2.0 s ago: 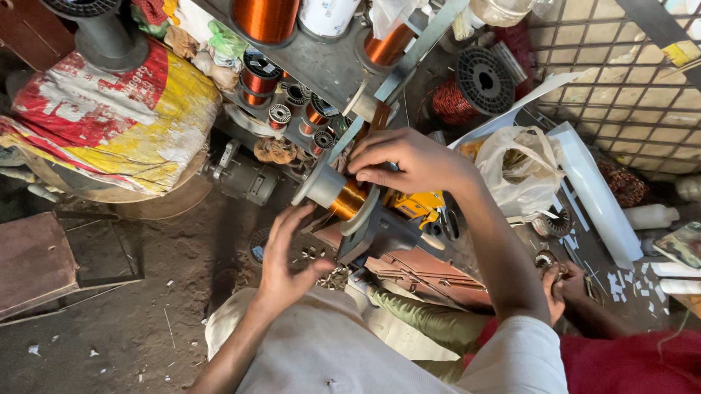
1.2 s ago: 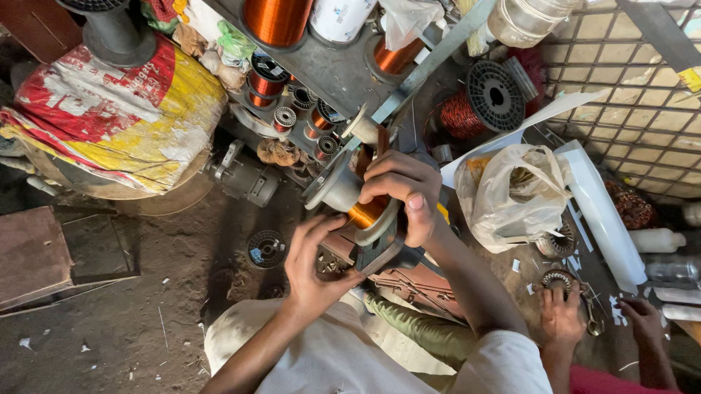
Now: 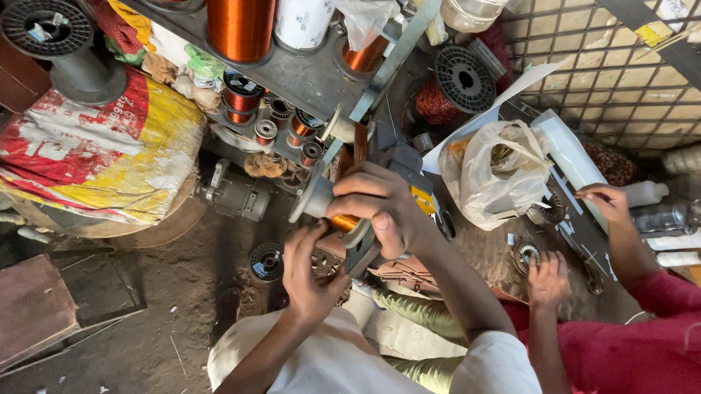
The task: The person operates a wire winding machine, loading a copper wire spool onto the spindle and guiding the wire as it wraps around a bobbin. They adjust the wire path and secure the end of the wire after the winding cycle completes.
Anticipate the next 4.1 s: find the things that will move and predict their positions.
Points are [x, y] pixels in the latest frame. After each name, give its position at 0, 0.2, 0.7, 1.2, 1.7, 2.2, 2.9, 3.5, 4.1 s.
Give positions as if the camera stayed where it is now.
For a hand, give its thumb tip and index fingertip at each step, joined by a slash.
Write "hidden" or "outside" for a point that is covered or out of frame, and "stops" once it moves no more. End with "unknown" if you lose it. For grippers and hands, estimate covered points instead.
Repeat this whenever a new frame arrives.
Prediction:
winding arm with two bobbins and copper coil: [353, 181] [363, 185] [382, 170] [390, 187] [387, 188] [381, 195] stops
left hand: [341, 266]/[318, 230] [329, 283]/[313, 255] [316, 288]/[318, 271] [314, 287]/[318, 285] [306, 293]/[313, 290] [297, 321]/[303, 329] [321, 345]/[337, 318] [321, 340]/[333, 322] [330, 336]/[332, 318]
right hand: [379, 219]/[336, 210] [357, 254]/[329, 244] [352, 269]/[378, 244] [365, 272]/[355, 252] [367, 279]/[348, 261] [301, 352]/[298, 342] [333, 342]/[334, 337] [328, 350]/[329, 342] [334, 352]/[345, 328]

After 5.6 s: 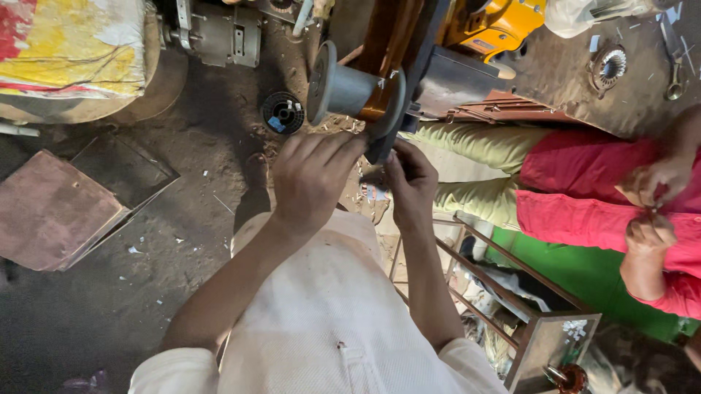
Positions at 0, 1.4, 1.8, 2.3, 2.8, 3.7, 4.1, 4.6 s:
winding arm with two bobbins and copper coil: [383, 55] [409, 39] [409, 39] [409, 39] [409, 39] outside outside outside
left hand: [355, 155]/[358, 137] [314, 169]/[317, 153] [369, 186]/[391, 165] [376, 173]/[375, 158] [299, 109]/[233, 50] [324, 99]/[293, 31] [290, 102]/[286, 22] [402, 185]/[382, 133]
right hand: [389, 155]/[388, 142] [385, 160]/[393, 152] [436, 174]/[441, 174] [381, 157]/[385, 133] [392, 83]/[398, 76] [358, 131]/[353, 126] [334, 183]/[324, 177] [431, 144]/[411, 131]

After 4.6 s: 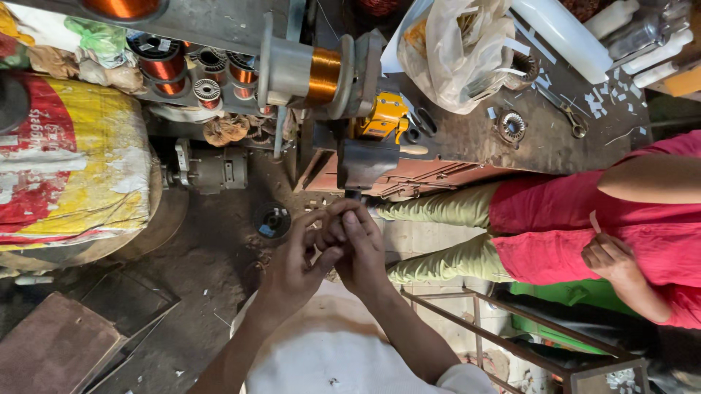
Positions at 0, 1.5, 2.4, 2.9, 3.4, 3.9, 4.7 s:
left hand: [339, 253]/[319, 214] [312, 110]/[307, 102] [338, 104]/[337, 92] [333, 113]/[343, 88] [325, 132]/[339, 102] [278, 205]/[281, 196] [278, 185]/[283, 186]
right hand: [350, 216]/[334, 209] [422, 210]/[413, 200] [369, 136]/[369, 127] [383, 54]/[388, 43] [385, 82]/[391, 65] [411, 138]/[419, 118] [370, 16]/outside

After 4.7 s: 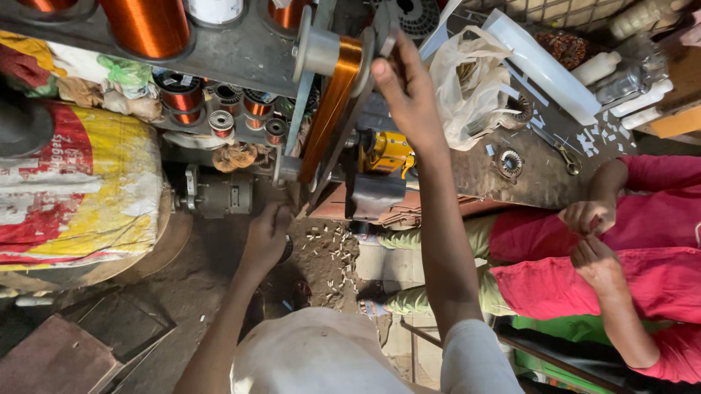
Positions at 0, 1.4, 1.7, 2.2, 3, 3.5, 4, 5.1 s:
winding arm with two bobbins and copper coil: [334, 109] [330, 128] [331, 125] [334, 150] [332, 111] [339, 120] [332, 140] [333, 108]
yellow crank handle: [406, 166] [406, 170] [408, 168] [410, 168] [413, 176] [431, 181] [437, 155] [413, 183]
left hand: [286, 210]/[290, 212] [291, 230]/[293, 233] [290, 233]/[293, 233] [292, 236]/[296, 237] [289, 244]/[293, 244] [291, 245]/[295, 246] [290, 252]/[297, 252] [279, 273]/[284, 275]
right hand: [376, 67]/[387, 27] [405, 191]/[406, 186] [405, 188]/[407, 186] [408, 195]/[410, 193] [421, 197]/[421, 190] [452, 174]/[454, 186] [454, 132]/[453, 135] [427, 190]/[428, 195]

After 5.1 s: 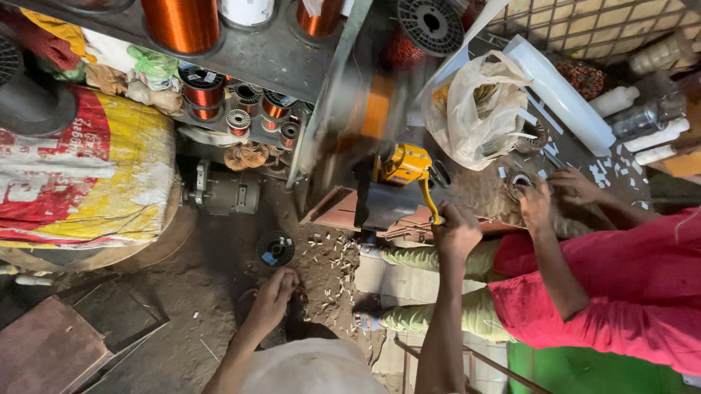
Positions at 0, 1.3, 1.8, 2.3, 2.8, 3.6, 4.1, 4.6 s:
winding arm with two bobbins and copper coil: [356, 120] [349, 154] [350, 139] [348, 137] [348, 158] [343, 156] [346, 128] [345, 142]
yellow crank handle: [428, 199] [437, 205] [432, 159] [433, 203] [432, 160] [444, 161] [423, 193] [440, 156]
left hand: [291, 277]/[295, 280] [291, 286]/[293, 285] stops
right hand: [442, 207]/[443, 212] [456, 207]/[454, 214] [439, 157]/[437, 149] [450, 212]/[449, 216] [437, 158]/[437, 148] [455, 146]/[458, 143] [429, 213]/[431, 214] [448, 147]/[451, 143]

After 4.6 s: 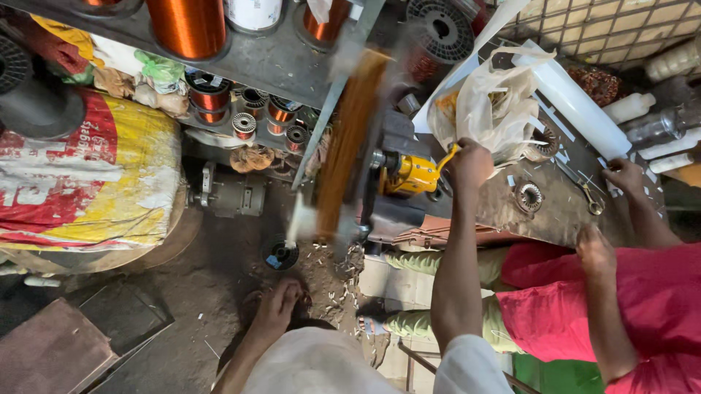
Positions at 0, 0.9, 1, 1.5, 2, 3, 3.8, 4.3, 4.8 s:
winding arm with two bobbins and copper coil: [350, 142] [351, 144] [349, 154] [367, 163] [367, 146] [366, 148] [352, 128] [353, 143] [356, 159]
yellow crank handle: [447, 159] [446, 161] [437, 167] [449, 203] [433, 177] [429, 183] [436, 170] [450, 202] [436, 168]
right hand: [455, 149]/[458, 146] [453, 148]/[458, 147] [439, 158]/[442, 154] [470, 200]/[469, 213] [428, 175]/[434, 170] [434, 185]/[431, 186] [435, 158]/[438, 153] [471, 199]/[468, 209] [433, 161]/[437, 160]

